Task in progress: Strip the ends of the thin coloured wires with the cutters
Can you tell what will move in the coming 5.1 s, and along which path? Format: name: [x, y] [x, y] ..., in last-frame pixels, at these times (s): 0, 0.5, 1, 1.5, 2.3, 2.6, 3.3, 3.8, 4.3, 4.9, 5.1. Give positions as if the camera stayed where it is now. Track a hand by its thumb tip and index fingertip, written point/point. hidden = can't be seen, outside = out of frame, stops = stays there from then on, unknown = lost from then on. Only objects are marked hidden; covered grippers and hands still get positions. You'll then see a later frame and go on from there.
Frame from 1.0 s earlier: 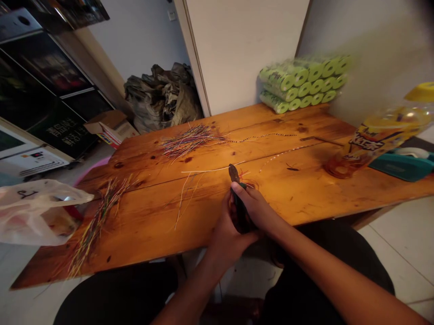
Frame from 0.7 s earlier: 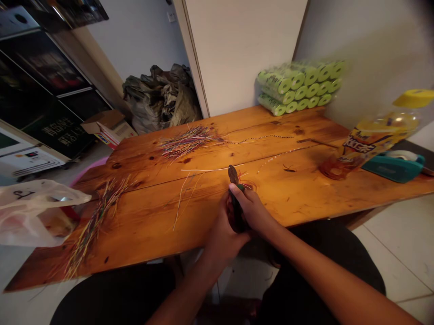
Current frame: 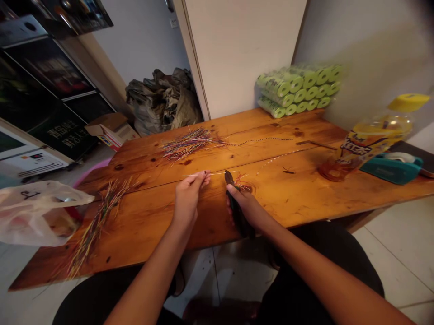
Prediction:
thin white wire: [207, 173] [208, 172] [205, 174] [206, 174] [200, 176] [201, 176] [217, 178] [217, 178] [215, 177] [214, 173] [210, 177]
left hand: [207, 172]/[207, 172] [200, 170]/[202, 170] [199, 171]/[200, 172] [198, 173]/[200, 174] [192, 174]/[194, 174] [195, 175]/[198, 175] [209, 176]/[212, 174] [210, 176]/[213, 173] [258, 241]/[232, 195] [234, 205]/[227, 186] [211, 181]/[209, 176]
right hand: [227, 184]/[228, 204] [234, 180]/[228, 204] [234, 182]/[223, 206] [238, 177]/[229, 202] [241, 176]/[227, 196] [225, 188]/[221, 209] [222, 191]/[222, 216] [223, 191]/[223, 215] [224, 190]/[226, 212] stops

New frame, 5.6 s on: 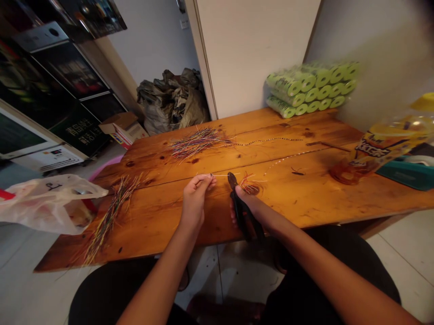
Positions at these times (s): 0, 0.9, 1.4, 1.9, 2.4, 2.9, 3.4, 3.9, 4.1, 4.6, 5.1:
dark green-handled wire cutters: [239, 199] [281, 169] [290, 165] [264, 177] [258, 181] [259, 180] [262, 180] [254, 183] [233, 206] [225, 219] [226, 219]
thin white wire: [218, 176] [215, 187] hidden hidden hidden hidden hidden hidden hidden hidden hidden
thin yellow wire: [198, 201] [198, 201] [198, 201] [198, 201] [198, 201] [198, 201] [217, 252] [150, 213] [141, 224] [157, 227] [190, 201]
left hand: [213, 176]/[213, 178] [212, 185]/[213, 189] [216, 177]/[215, 180] [189, 212]/[191, 206] [209, 233]/[207, 223] [219, 244]/[232, 224] [229, 244]/[236, 233] [187, 207]/[198, 196] [179, 199]/[190, 191] [194, 202]/[202, 194] [199, 203]/[203, 194]
right hand: [235, 185]/[232, 208] [290, 155]/[273, 163] [306, 154]/[285, 157] [271, 164]/[251, 175] [263, 165]/[245, 179] [265, 164]/[247, 178] [271, 164]/[250, 178] [257, 168]/[242, 185] [232, 192]/[224, 208] [218, 210]/[218, 228] [218, 210]/[223, 230]

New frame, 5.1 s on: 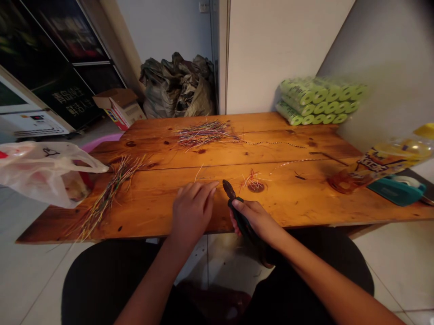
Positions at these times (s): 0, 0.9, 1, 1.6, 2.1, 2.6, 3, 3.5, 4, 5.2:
dark green-handled wire cutters: [238, 209] [233, 211] [234, 211] [229, 204] [230, 204] [230, 204] [229, 202] [231, 201] [234, 196] [234, 199]
left hand: [214, 191]/[217, 183] [228, 196]/[228, 201] [228, 196]/[228, 201] [221, 191]/[222, 198] [222, 192]/[219, 203] [223, 191]/[220, 200] [212, 187]/[217, 195] [204, 186]/[211, 191] [207, 191]/[216, 196] [205, 189]/[214, 190]
right hand: [233, 199]/[233, 219] [228, 203]/[229, 221] [227, 203]/[229, 221] [223, 215]/[227, 216] [224, 212]/[230, 216] [218, 210]/[227, 219] [218, 208]/[225, 215] [223, 206]/[224, 212] [226, 197]/[229, 210] [232, 200]/[229, 211]

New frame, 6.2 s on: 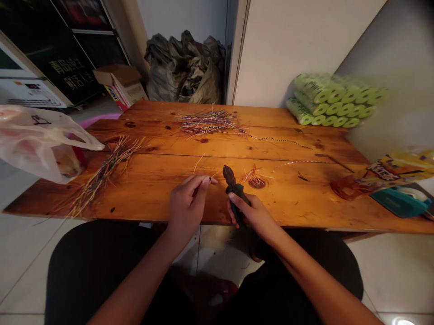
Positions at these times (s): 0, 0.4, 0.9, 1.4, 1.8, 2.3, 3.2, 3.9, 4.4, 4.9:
dark green-handled wire cutters: [235, 192] [233, 191] [237, 189] [235, 191] [237, 189] [249, 182] [235, 198] [234, 200] [236, 192] [246, 185]
left hand: [207, 179]/[216, 182] [204, 176]/[212, 180] [203, 176]/[212, 180] [203, 176]/[211, 181] [203, 180]/[210, 187] [207, 180]/[212, 192] [207, 179]/[212, 189] [207, 181]/[213, 188] [236, 208]/[222, 195] [267, 231]/[254, 198]
right hand: [228, 193]/[230, 209] [229, 190]/[224, 203] [236, 187]/[228, 201] [236, 188]/[226, 201] [235, 184]/[230, 203] [246, 181]/[242, 195] [232, 201]/[231, 211] [230, 204]/[231, 215] [232, 195]/[233, 208] [242, 184]/[239, 197]

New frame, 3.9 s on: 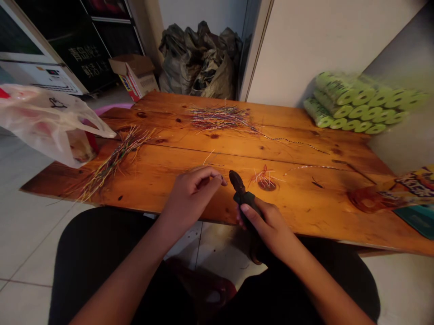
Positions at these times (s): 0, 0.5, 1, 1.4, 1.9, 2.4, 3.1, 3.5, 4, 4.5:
dark green-handled wire cutters: [245, 200] [247, 193] [258, 186] [277, 186] [268, 183] [264, 184] [265, 184] [262, 185] stops
thin yellow wire: [221, 178] [215, 171] [218, 166] [238, 168] [241, 164] [222, 169] [222, 176] [219, 178] stops
left hand: [219, 178]/[224, 187] [248, 209]/[233, 194] [278, 237]/[265, 201] [276, 194]/[267, 170] [252, 161]/[250, 159] [248, 160]/[246, 161] stops
right hand: [241, 204]/[240, 216] [243, 195]/[242, 209] [254, 185]/[249, 198] [275, 183]/[267, 196] [263, 179]/[262, 194] [262, 181]/[258, 196] [262, 178]/[258, 193] [262, 182]/[255, 196] stops

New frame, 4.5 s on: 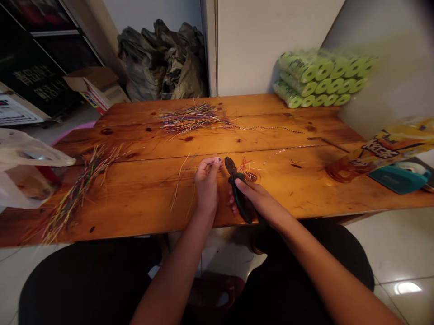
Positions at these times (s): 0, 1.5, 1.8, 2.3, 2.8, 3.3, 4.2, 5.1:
dark green-handled wire cutters: [237, 181] [238, 180] [243, 179] [262, 175] [265, 183] [275, 172] [273, 171] [240, 189]
thin yellow wire: [195, 185] [194, 176] [197, 179] [198, 182] [198, 184] [211, 179] [220, 178] [198, 184]
left hand: [219, 160]/[219, 161] [219, 160]/[221, 162] [219, 160]/[220, 161] [221, 161]/[220, 162] [225, 162]/[226, 163] [240, 168]/[246, 167] [242, 168]/[245, 168] [221, 160]/[218, 159]
right hand: [234, 178]/[233, 193] [236, 176]/[229, 193] [242, 173]/[234, 191] [260, 167]/[250, 181] [260, 182]/[257, 194] [266, 183]/[259, 176] [265, 182]/[258, 174] [238, 189]/[234, 203]

